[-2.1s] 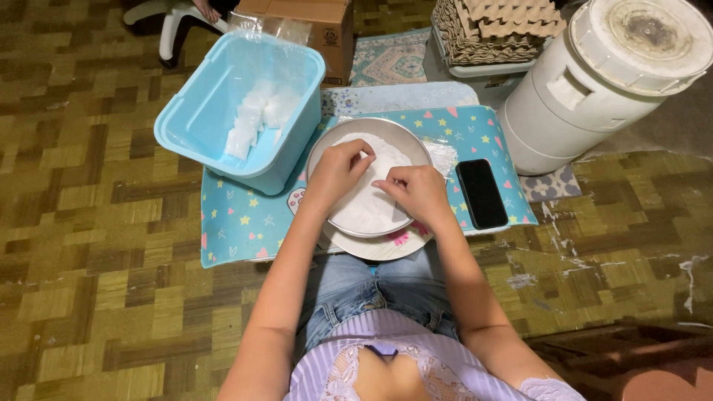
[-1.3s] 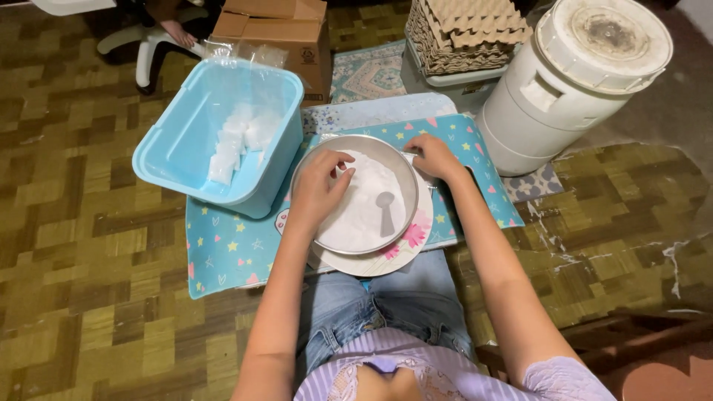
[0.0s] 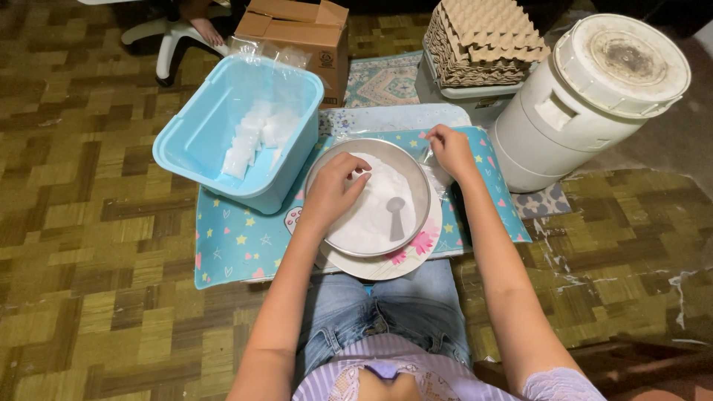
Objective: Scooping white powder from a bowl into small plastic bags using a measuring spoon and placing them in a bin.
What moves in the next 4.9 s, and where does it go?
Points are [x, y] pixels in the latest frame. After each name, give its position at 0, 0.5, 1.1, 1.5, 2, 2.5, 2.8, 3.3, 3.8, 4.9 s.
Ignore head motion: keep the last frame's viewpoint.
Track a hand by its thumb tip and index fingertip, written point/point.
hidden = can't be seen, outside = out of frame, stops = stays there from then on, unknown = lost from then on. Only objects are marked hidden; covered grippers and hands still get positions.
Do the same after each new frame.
small clear plastic bag: [428, 156] [374, 178] [383, 135] [398, 151] [372, 178] [376, 185] [373, 187] [379, 187] [370, 184] [370, 185]
left hand: [366, 176]/[369, 169] [365, 167]/[372, 151] [370, 185]/[367, 189] [367, 187]/[365, 182] [372, 181]/[371, 177] [374, 187]/[373, 183] [375, 190]/[374, 183] [369, 169]/[369, 176] [362, 162]/[356, 165] [365, 164]/[369, 174]
right hand: [432, 139]/[427, 138] [369, 180]/[375, 154] [399, 148]/[396, 141] [421, 141]/[426, 137] [371, 182]/[384, 155] [379, 173]/[382, 170] [372, 180]/[376, 174] [397, 162]/[394, 162] [382, 172]/[390, 173] [378, 173]/[387, 173]

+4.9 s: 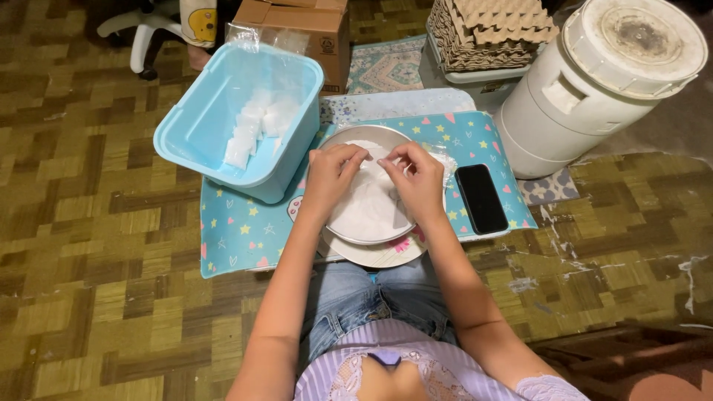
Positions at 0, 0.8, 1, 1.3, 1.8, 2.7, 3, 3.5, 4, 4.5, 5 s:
gray measuring spoon: [399, 208] [399, 208] [399, 208] [399, 208] [399, 208] [399, 208] [401, 207] [396, 203] [402, 197] [397, 185] [400, 178]
small clear plastic bag: [373, 172] [372, 171] [367, 173] [368, 175] [362, 174] [356, 169] [357, 168] [357, 169] [354, 167] [352, 163] [350, 160]
left hand: [368, 151]/[372, 161] [367, 153]/[364, 166] [359, 147]/[359, 164] [370, 155]/[363, 165] [369, 179]/[373, 149] [366, 180]/[365, 155] [367, 181]/[366, 155] [366, 180]/[365, 156] [365, 177]/[362, 154] [365, 172]/[360, 149] [362, 167]/[354, 144]
right hand: [381, 159]/[390, 159] [386, 161]/[406, 149] [381, 164]/[390, 161] [374, 167]/[368, 168] [365, 163]/[352, 170] [395, 234]/[402, 232] [406, 231]/[413, 223] [391, 233]/[395, 223] [403, 221]/[417, 225] [398, 188]/[394, 187] [379, 171]/[376, 176]

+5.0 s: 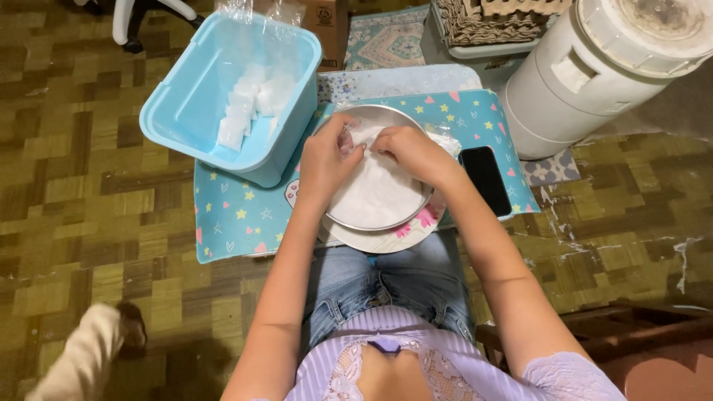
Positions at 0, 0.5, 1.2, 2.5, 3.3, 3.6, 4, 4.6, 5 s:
gray measuring spoon: [403, 161] [407, 153] [414, 159] [424, 136] [413, 151] [403, 152] [395, 147] [409, 140] [380, 154]
small clear plastic bag: [351, 141] [352, 143] [354, 147] [362, 157] [366, 163] [365, 166] [363, 164] [366, 159] [360, 153]
left hand: [363, 149]/[354, 125] [366, 151]/[357, 126] [367, 159]/[362, 128] [371, 169]/[369, 142] [376, 178]/[375, 156] [377, 182]/[376, 160] [380, 182]/[377, 154] [372, 180]/[379, 137] [370, 172]/[374, 132]
right hand: [381, 153]/[377, 158] [410, 145]/[404, 146] [435, 141]/[428, 142] [456, 122]/[452, 125] [437, 132]/[433, 134] [423, 130]/[418, 132] [416, 126]/[410, 128] [433, 121]/[427, 125] [392, 145]/[382, 142]

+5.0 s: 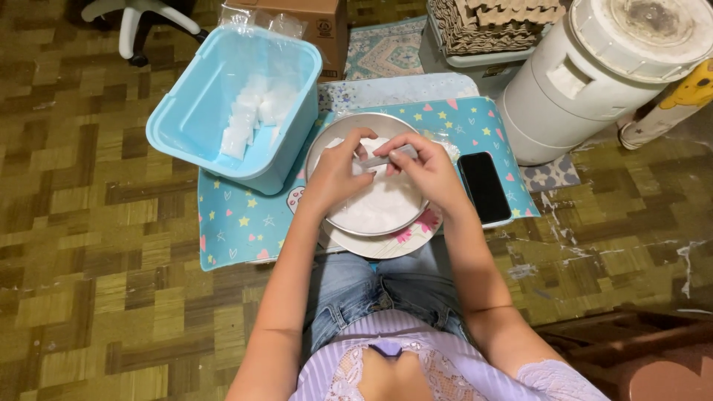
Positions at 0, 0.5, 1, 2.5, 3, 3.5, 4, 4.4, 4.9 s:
gray measuring spoon: [379, 160] [413, 137] [390, 171] [404, 152] [387, 158] [393, 170] [410, 164] [423, 153] [407, 146]
right hand: [390, 151]/[381, 149] [445, 134]/[432, 133] [391, 158]/[388, 168] [433, 132]/[427, 139] [409, 157]/[397, 163] [396, 161]/[393, 165] [430, 137]/[422, 140] [447, 136]/[441, 138] [436, 127]/[430, 133]

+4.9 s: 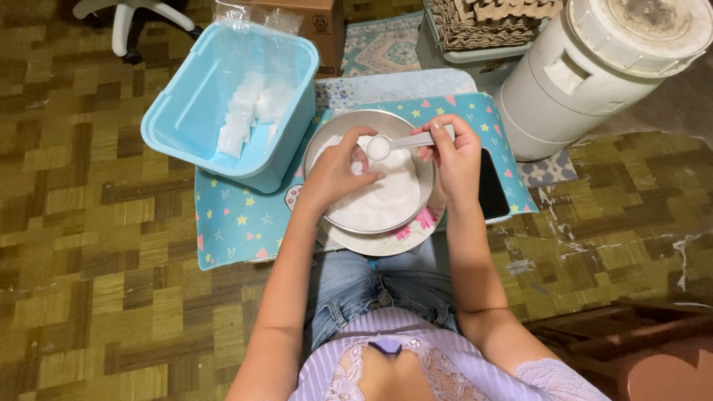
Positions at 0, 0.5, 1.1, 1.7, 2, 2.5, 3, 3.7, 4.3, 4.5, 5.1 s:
gray measuring spoon: [405, 141] [378, 167] [380, 165] [418, 152] [420, 153] [422, 153] [408, 147] [418, 133] [402, 167] [421, 155] [417, 149]
right hand: [435, 123]/[429, 129] [386, 166]/[379, 170] [381, 153]/[383, 160] [443, 129]/[438, 135] [446, 127]/[438, 138] [451, 128]/[442, 139] [440, 125]/[431, 135] [443, 125]/[430, 129] [415, 141]/[407, 150] [447, 131]/[439, 137] [447, 130]/[438, 139]

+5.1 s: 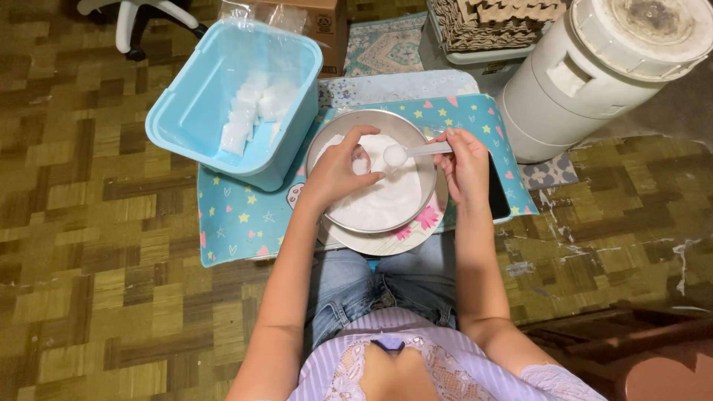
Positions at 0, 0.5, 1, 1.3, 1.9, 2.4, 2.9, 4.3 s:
gray measuring spoon: [420, 150] [426, 147] [392, 151] [379, 163] [397, 196] stops
right hand: [450, 131]/[440, 140] [460, 126]/[451, 137] [416, 127]/[409, 138] [395, 159]/[388, 163] [398, 210]/[397, 209] [451, 323]/[462, 321] [413, 331]/[426, 328] [416, 141]/[430, 135]

